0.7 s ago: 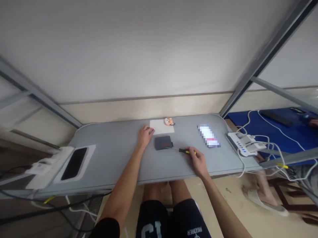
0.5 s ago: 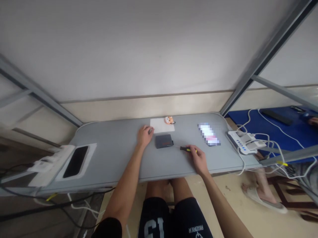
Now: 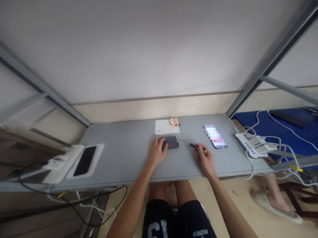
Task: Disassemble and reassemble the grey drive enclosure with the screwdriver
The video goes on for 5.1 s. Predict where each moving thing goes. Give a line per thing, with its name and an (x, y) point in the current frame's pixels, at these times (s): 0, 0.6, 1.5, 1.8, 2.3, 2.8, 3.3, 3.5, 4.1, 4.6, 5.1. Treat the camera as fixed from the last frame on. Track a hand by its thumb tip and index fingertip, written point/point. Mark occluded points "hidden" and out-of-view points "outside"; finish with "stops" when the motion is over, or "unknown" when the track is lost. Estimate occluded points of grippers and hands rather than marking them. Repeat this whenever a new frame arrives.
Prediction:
grey drive enclosure: (169, 143) (164, 147) stops
black and yellow screwdriver: (194, 147) (187, 148) (188, 147) stops
tiny dark screw: hidden hidden (174, 137) (173, 137) (170, 134) (164, 132) (159, 129) stops
left hand: (166, 145)/(166, 139) (162, 137)/(166, 138) (161, 139)/(163, 139) (168, 139)/(169, 136) (170, 134)/(170, 135) (161, 129)/(161, 130) (155, 130)/(157, 128) (156, 131)/(159, 129) (155, 133)/(159, 131) stops
right hand: (199, 147)/(196, 145) (190, 151)/(188, 148) (189, 150)/(186, 145) (188, 150)/(186, 145) (191, 149)/(188, 145) stops

